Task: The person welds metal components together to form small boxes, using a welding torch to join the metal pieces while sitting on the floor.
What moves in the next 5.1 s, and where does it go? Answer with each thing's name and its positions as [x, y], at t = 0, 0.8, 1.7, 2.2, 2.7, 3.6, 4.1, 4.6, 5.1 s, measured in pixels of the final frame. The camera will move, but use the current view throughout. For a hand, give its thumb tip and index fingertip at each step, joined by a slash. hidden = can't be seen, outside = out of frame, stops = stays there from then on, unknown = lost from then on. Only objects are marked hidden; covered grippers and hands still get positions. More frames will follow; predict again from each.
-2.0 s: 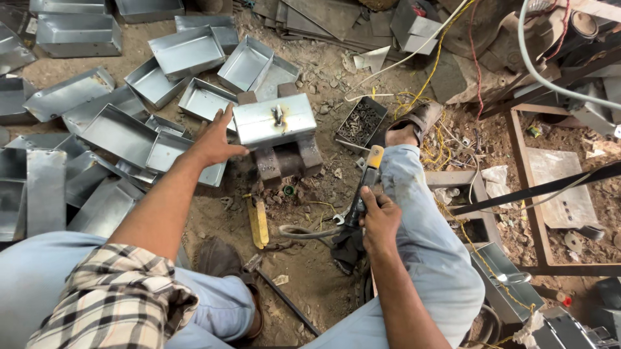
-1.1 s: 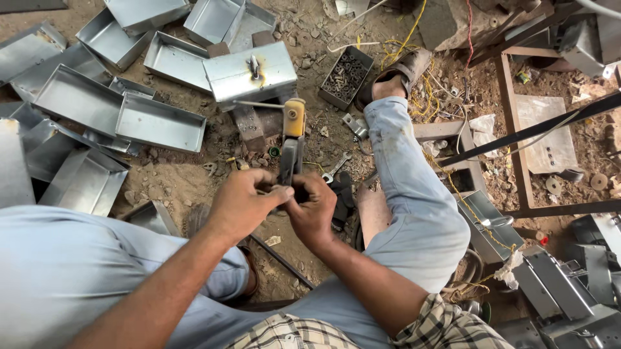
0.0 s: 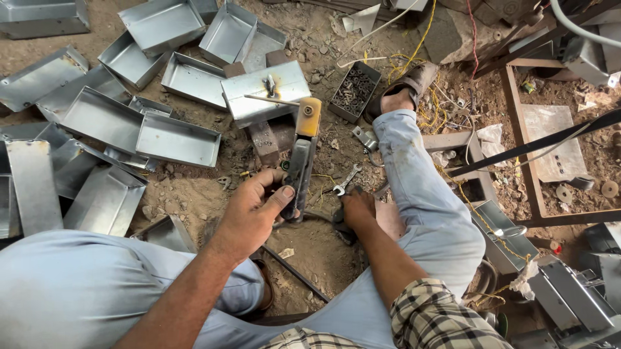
yellow and black welding electrode holder: [302, 155] [303, 162] [301, 150] [318, 158] [318, 150] [341, 142] [320, 125] stops
dark protective rag: [345, 223] [327, 188] [338, 177] [338, 186] [325, 183] [340, 167] [320, 146] stops
left hand: [292, 189]/[299, 190] [290, 188]/[300, 191] [287, 186]/[297, 188] [293, 193]/[304, 193] [298, 189]/[309, 193] [312, 185]/[316, 180] [317, 187]/[296, 163] [319, 191]/[291, 165] [318, 189]/[297, 167]
right hand: [348, 209]/[345, 204] [349, 176]/[341, 168] [353, 173]/[338, 163] [351, 178]/[334, 168] [338, 178]/[327, 161] [313, 189]/[348, 148] [297, 166]/[332, 124] stops

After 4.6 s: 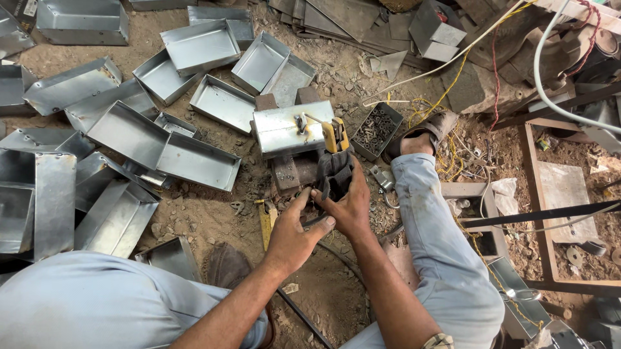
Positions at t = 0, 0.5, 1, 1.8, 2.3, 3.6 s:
yellow and black welding electrode holder: [336, 155] [334, 156] [335, 155] [334, 158] [342, 161] [390, 189]
dark protective rag: [335, 175] [333, 175] [334, 176] [333, 177] [341, 179] [388, 206]
left hand: [333, 222]/[305, 192] [332, 220]/[311, 194] [333, 222]/[305, 190] [330, 223]/[304, 189] [331, 222]/[308, 187] [326, 298]/[311, 282]
right hand: [313, 193]/[348, 154] [312, 194]/[346, 157] [312, 192]/[348, 155] [312, 195]/[345, 157] [313, 194]/[349, 159] [368, 216]/[386, 195]

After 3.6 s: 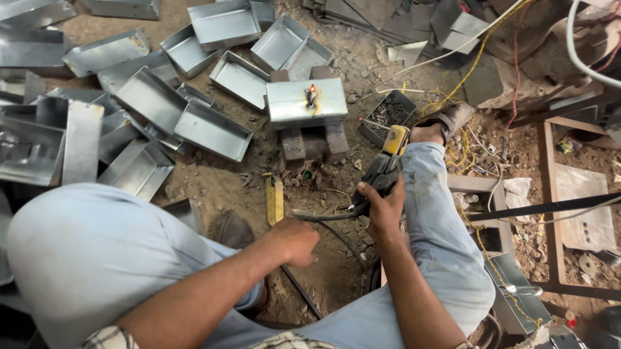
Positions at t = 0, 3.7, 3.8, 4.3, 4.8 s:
yellow and black welding electrode holder: [384, 163] [375, 175] [373, 174] [377, 171] [377, 171]
dark protective rag: [381, 179] [367, 195] [365, 194] [369, 188] [370, 188]
small metal tab with hole: hidden hidden hidden [276, 148] [293, 169]
right hand: [361, 186]/[381, 169] [348, 203]/[370, 186] [346, 202]/[368, 186] [349, 198]/[370, 182] [351, 196]/[373, 182]

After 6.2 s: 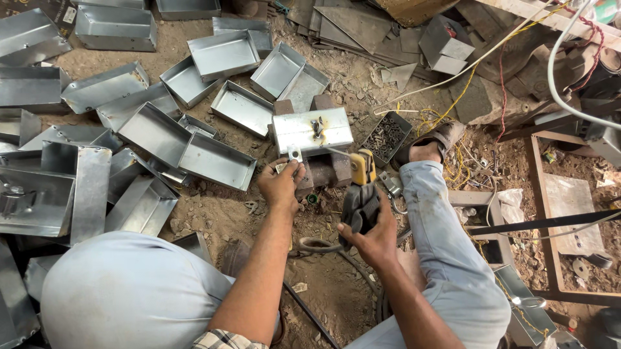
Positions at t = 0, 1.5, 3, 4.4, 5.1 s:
yellow and black welding electrode holder: [362, 187] [328, 163] [339, 167] [338, 171] [328, 172]
dark protective rag: [361, 207] [331, 182] [339, 187] [339, 189] [328, 189]
left hand: [294, 164]/[288, 160] [296, 163]/[286, 164] [299, 161]/[289, 168] [323, 207]/[322, 205] [322, 205]/[322, 207]
right hand: [340, 226]/[372, 187] [311, 203]/[345, 163] [318, 205]/[351, 168] [318, 201]/[348, 172] [306, 202]/[333, 174]

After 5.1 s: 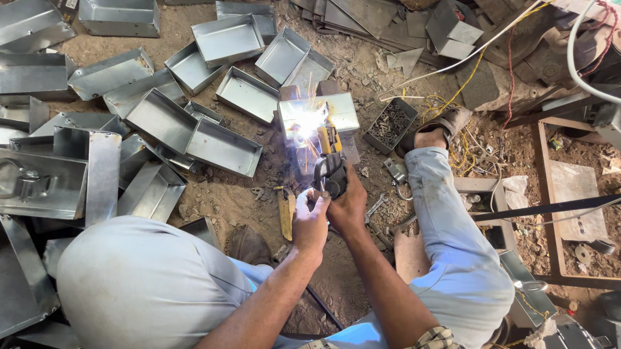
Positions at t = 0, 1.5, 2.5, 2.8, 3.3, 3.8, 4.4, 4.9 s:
yellow and black welding electrode holder: [331, 162] [332, 174] [317, 179] [316, 177] [316, 178] [330, 176] [346, 172] [394, 171]
dark protective rag: [332, 178] [334, 194] [322, 193] [321, 192] [320, 192] [331, 191] [345, 189] [389, 191]
left hand: [326, 194]/[325, 196] [318, 205]/[321, 204] [305, 205]/[306, 207] [304, 205]/[306, 208] [307, 206]/[310, 202] [309, 203]/[310, 201] [327, 200]/[326, 201] [329, 209]/[327, 200]
right hand: [310, 192]/[336, 163] [319, 203]/[348, 171] [309, 207]/[335, 173] [309, 205]/[334, 172] [307, 202]/[330, 170] [318, 205]/[337, 172] [332, 197]/[359, 170] [364, 202]/[399, 176]

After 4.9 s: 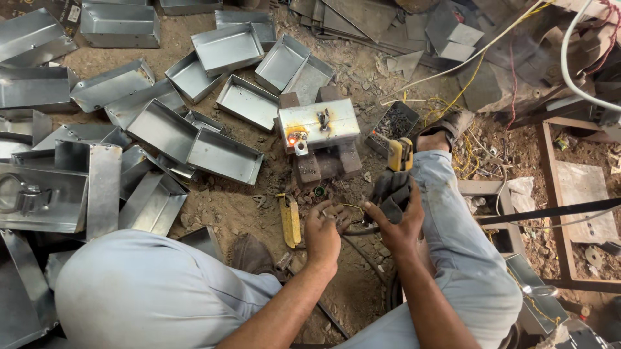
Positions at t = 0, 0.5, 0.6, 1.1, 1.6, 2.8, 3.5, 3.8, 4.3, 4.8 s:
yellow and black welding electrode holder: [396, 173] [409, 173] [409, 174] [414, 176] [409, 179] [382, 124] [379, 124] [385, 121] [379, 123] [380, 123]
dark protective rag: [391, 193] [403, 193] [402, 192] [407, 196] [403, 198] [379, 142] stops
small metal tab with hole: hidden [350, 226] [360, 234] [383, 221] [366, 182] [336, 106] [338, 105] stops
left hand: [331, 212]/[330, 202] [346, 216]/[354, 213] [356, 224]/[358, 213] [368, 223]/[365, 199] [357, 167]/[356, 151] [331, 98]/[335, 86] [330, 97]/[331, 83] [329, 95]/[329, 80] [335, 97]/[333, 80] [327, 87]/[330, 72]
right hand: [366, 204]/[401, 177] [380, 202]/[408, 179] [380, 202]/[408, 178] [383, 205]/[414, 182] [379, 206]/[412, 183] [358, 154]/[388, 129] [356, 154]/[381, 130] [358, 150]/[389, 125] stops

